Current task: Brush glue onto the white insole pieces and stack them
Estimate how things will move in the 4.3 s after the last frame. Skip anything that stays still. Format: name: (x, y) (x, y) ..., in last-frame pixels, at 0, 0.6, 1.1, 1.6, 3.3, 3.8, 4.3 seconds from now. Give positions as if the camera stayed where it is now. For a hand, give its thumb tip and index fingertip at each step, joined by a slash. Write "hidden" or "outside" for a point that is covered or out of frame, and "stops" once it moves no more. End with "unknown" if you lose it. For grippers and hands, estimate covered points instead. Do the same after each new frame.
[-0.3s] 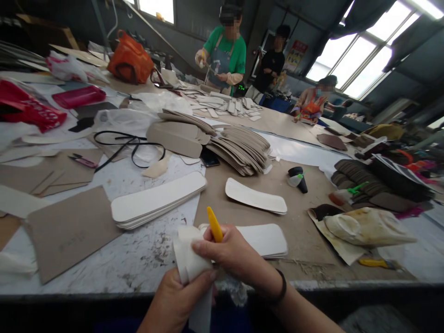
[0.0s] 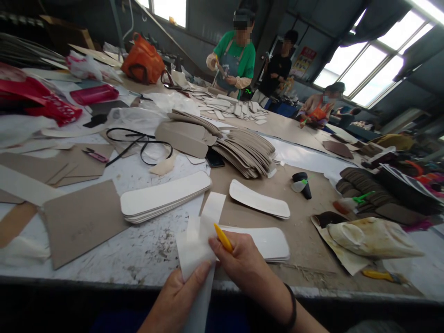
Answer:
yellow-handled glue brush: (228, 245) (294, 237) (247, 237) (239, 234) (281, 245) (279, 239) (296, 255)
bunch of thin white strips: (194, 268) (176, 259) (182, 233) (186, 231) (194, 224) (189, 226) hidden
white insole piece: (251, 240) (251, 240) (251, 240) (251, 240) (251, 240) (251, 240) (236, 242)
thin white strip: (210, 222) (263, 223) (251, 254) (250, 251) (238, 244) (234, 244) (230, 245)
left hand: (211, 258)/(215, 280) (197, 253)/(199, 265) (205, 245)/(197, 245) (205, 244)/(198, 246) (208, 238)/(191, 257) (204, 240)/(184, 258) unknown
right hand: (211, 239)/(222, 258) (273, 212)/(266, 218) (233, 245)/(244, 251) (229, 239)/(232, 246) (276, 243)/(277, 246) (275, 239)/(279, 242) (289, 245)/(284, 248)

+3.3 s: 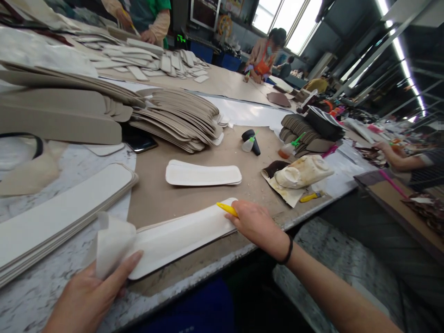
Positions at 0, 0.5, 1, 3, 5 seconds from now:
yellow-handled glue brush: (234, 213) (233, 207) (248, 216) (214, 214) (195, 275)
bunch of thin white strips: (111, 245) (111, 246) hidden (96, 252) (101, 256)
white insole piece: (184, 238) (184, 238) (178, 238) (195, 181) (195, 181)
thin white strip: (184, 238) (181, 238) (180, 238) (195, 181) (195, 181)
right hand: (228, 214)/(232, 215) (228, 209)/(234, 209) (241, 210)/(238, 214) (219, 188)/(206, 205) (188, 266)/(179, 265)

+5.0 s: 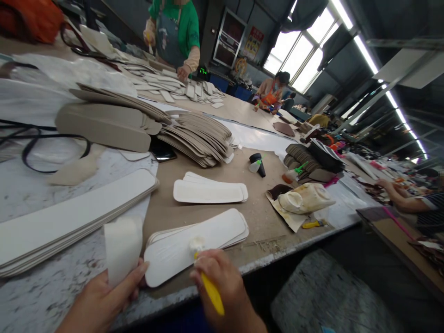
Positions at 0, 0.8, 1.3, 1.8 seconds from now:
yellow-handled glue brush: (207, 277) (161, 250) (161, 252) (201, 237)
bunch of thin white strips: (123, 250) (122, 292) (126, 304) (105, 264)
thin white strip: hidden hidden (128, 252) (204, 265)
left hand: (152, 261)/(144, 276) (154, 282)/(152, 306) (159, 286)/(164, 288) (136, 259)/(132, 286)
right hand: (200, 268)/(194, 266) (111, 265)/(144, 259) (125, 262)/(141, 263) (181, 257)/(192, 260)

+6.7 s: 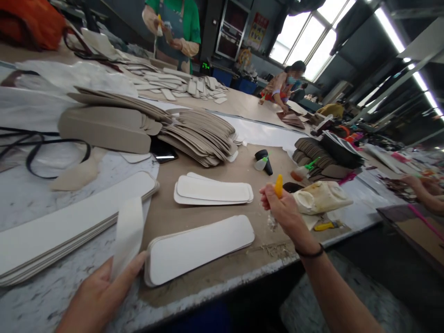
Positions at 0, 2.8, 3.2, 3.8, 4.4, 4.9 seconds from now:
yellow-handled glue brush: (276, 198) (196, 266) (265, 245) (274, 253) (171, 265) (194, 276)
bunch of thin white strips: (128, 239) (134, 256) (133, 251) (138, 266) (146, 287) (157, 292)
left hand: (146, 251)/(147, 253) (152, 269)/(150, 282) (151, 269)/(140, 293) unknown
right hand: (265, 182)/(259, 195) (188, 262)/(188, 262) (252, 235)/(249, 235) (265, 242)/(258, 243) (116, 273)/(150, 265) (151, 274)/(177, 268)

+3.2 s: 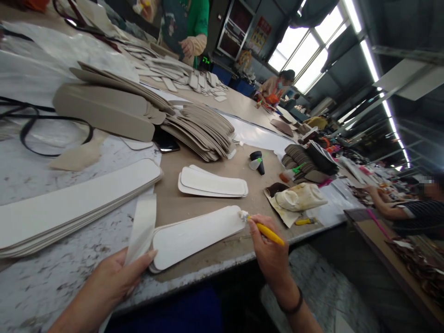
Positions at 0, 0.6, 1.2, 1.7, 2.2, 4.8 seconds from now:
yellow-handled glue brush: (261, 228) (270, 233) (191, 237) (209, 246) (254, 232) (239, 215)
bunch of thin white strips: (142, 231) (150, 243) (161, 259) (167, 265) (133, 300) hidden
thin white strip: hidden hidden hidden (179, 238) (223, 248) (189, 240)
right hand: (250, 221)/(247, 221) (263, 225)/(256, 226) (153, 237)/(170, 238) (179, 241)/(191, 242) (238, 219)/(240, 225) (231, 215)/(236, 216)

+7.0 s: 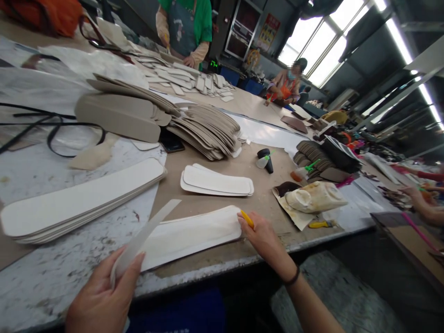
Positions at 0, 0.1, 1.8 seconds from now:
yellow-handled glue brush: (250, 223) (250, 226) (262, 181)
white insole piece: (193, 235) (191, 235) (215, 185)
thin white strip: (193, 235) (191, 235) (215, 185)
right hand: (241, 218)/(238, 223) (240, 219)/(236, 222) (252, 175)/(259, 187)

